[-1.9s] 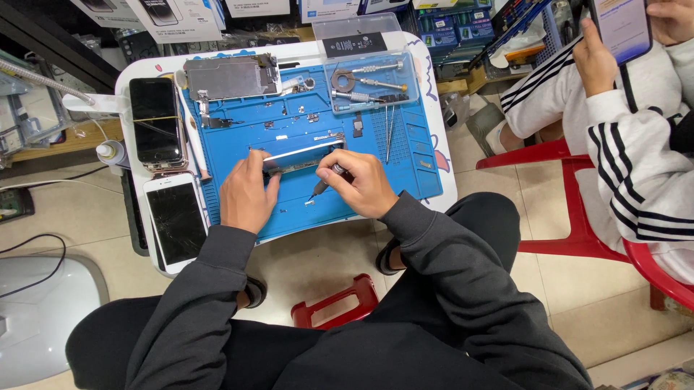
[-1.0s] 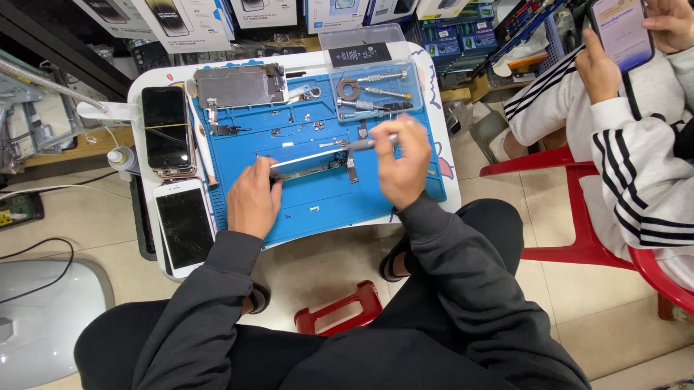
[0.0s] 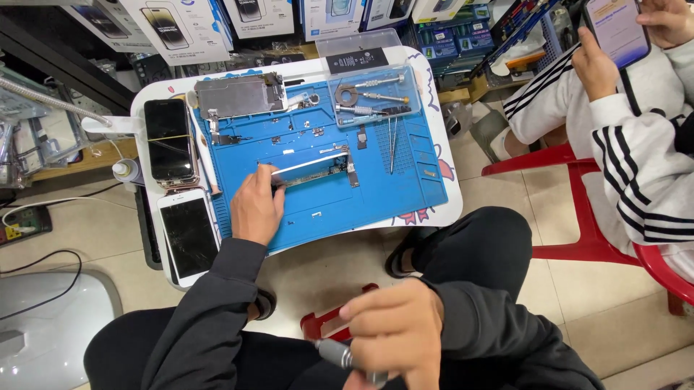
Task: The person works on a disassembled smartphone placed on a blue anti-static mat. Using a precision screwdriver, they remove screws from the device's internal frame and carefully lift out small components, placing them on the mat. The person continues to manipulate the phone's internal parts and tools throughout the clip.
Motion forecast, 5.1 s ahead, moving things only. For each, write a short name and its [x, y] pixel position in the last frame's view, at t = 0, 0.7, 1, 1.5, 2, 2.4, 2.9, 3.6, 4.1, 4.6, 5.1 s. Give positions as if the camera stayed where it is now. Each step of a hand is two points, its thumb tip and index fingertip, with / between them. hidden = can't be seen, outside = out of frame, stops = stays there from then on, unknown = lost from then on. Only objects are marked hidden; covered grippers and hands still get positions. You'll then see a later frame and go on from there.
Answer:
gray precision screwdriver: [345, 356] [336, 369] [335, 362] [326, 379] [331, 367] [329, 320] hidden hidden [333, 218] stops
right hand: [353, 386]/[394, 383] [353, 378]/[367, 376] outside/[366, 366] [343, 385]/[360, 384] outside/[367, 372] [321, 351]/[310, 373] [302, 243]/[296, 240] [308, 239]/[300, 233] [329, 201]/[322, 201] [326, 202]/[319, 204] [328, 199]/[321, 199]

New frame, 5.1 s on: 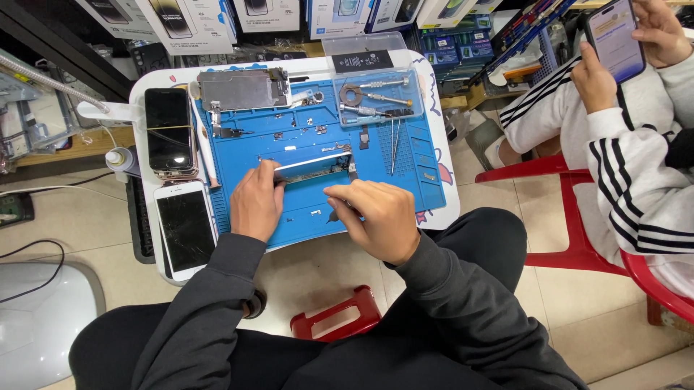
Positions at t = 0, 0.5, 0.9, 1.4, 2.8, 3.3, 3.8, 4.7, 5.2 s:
opened smartphone frame: [313, 168] [312, 166] [297, 171] [296, 172] [312, 165] stops
gray precision screwdriver: [336, 214] [311, 207] [299, 188] [304, 188] [296, 185] [297, 192] [294, 186] stops
right hand: [332, 197]/[325, 197] [302, 195]/[299, 196] [293, 187]/[287, 186] [299, 188]/[296, 186] [297, 188]/[301, 190] [295, 194]/[299, 191] [300, 190]/[305, 194] stops

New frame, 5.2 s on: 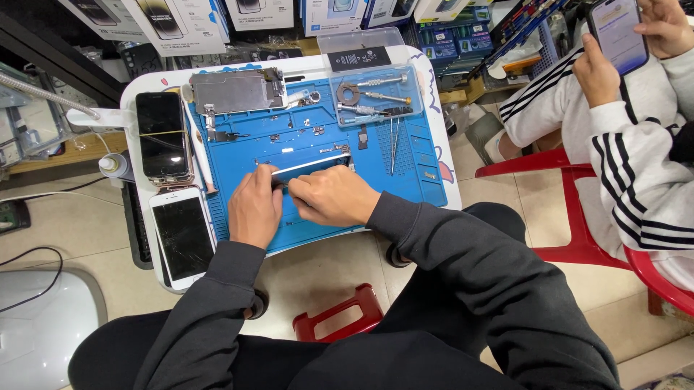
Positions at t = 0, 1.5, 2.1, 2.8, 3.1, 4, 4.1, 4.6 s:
opened smartphone frame: [311, 167] [312, 165] [312, 165] [290, 175] stops
right hand: [299, 196]/[302, 198] [294, 192]/[296, 194] [292, 192]/[293, 193] [294, 172]/[291, 175] [291, 172]/[288, 174] [293, 171]/[288, 171] [292, 171]/[287, 171] [281, 169]/[278, 164]

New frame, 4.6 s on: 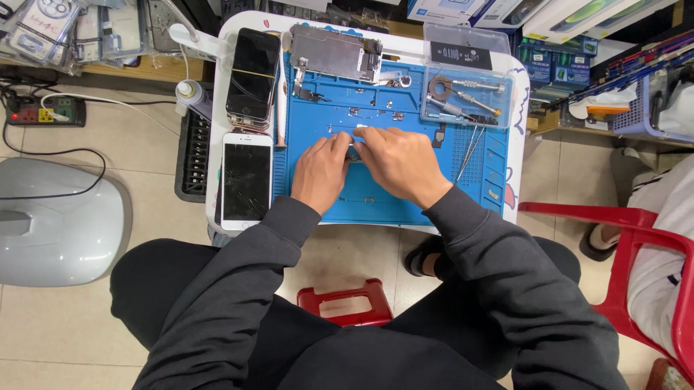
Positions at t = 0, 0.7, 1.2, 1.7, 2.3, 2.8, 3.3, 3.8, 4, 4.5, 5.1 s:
opened smartphone frame: [354, 153] [356, 151] [354, 152] [357, 152] [357, 152] [356, 152] [358, 151] [363, 151] [383, 154] stops
gray precision screwdriver: hidden hidden hidden hidden hidden hidden hidden hidden [382, 150] [483, 98] [474, 107]
right hand: [361, 142]/[360, 136] [364, 142]/[358, 135] [361, 142]/[361, 136] [367, 143]/[362, 138] [368, 147]/[365, 140] [365, 145]/[361, 137] [369, 145]/[362, 139] [377, 145]/[366, 138] [399, 134]/[384, 129] [498, 97]/[494, 94] [489, 114]/[487, 103]

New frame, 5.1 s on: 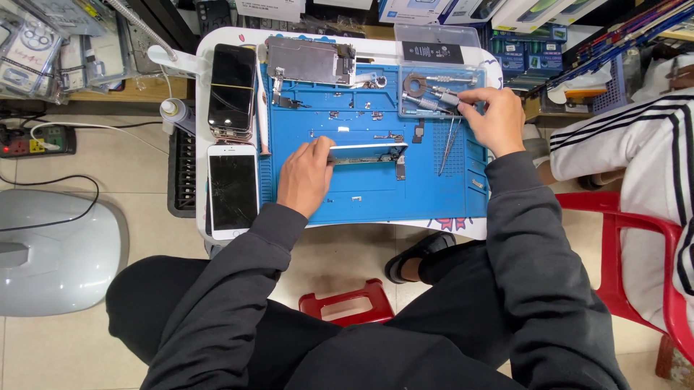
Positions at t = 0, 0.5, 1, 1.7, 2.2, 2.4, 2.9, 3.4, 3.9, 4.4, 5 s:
metal tweezers: [449, 147] [451, 148] [489, 132] [442, 151] [364, 163] [362, 163] [364, 162] [361, 163] [363, 168] [360, 174] [360, 173]
right hand: [464, 105]/[461, 95] [458, 153]/[446, 138] [471, 130]/[469, 129] [428, 148]/[423, 147] [359, 164]/[357, 162] [358, 164]/[357, 161] [357, 164]/[357, 159] [357, 165]/[356, 161] [359, 168]/[357, 166] [355, 175]/[353, 172] [355, 173]/[353, 171]

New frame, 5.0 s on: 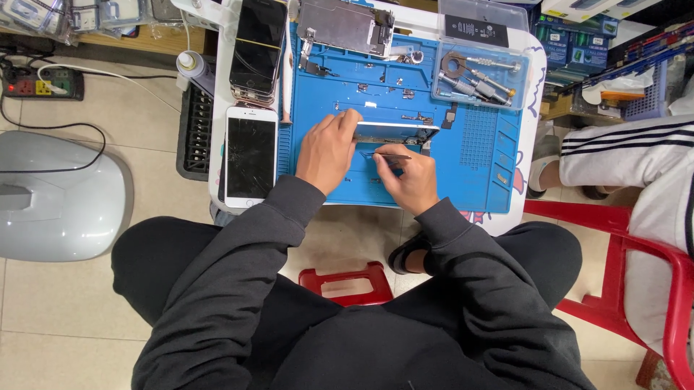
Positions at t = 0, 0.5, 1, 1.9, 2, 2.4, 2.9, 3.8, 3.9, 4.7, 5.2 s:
metal tweezers: [389, 155] [389, 155] [389, 154] [389, 156] [389, 156] [417, 157] [432, 100] [392, 59] stops
right hand: [379, 154]/[377, 152] [379, 155]/[377, 151] [379, 154]/[377, 150] [380, 155]/[377, 151] [381, 155]/[378, 150] [402, 152]/[398, 151] [415, 98]/[412, 99] [379, 63]/[376, 66] stops

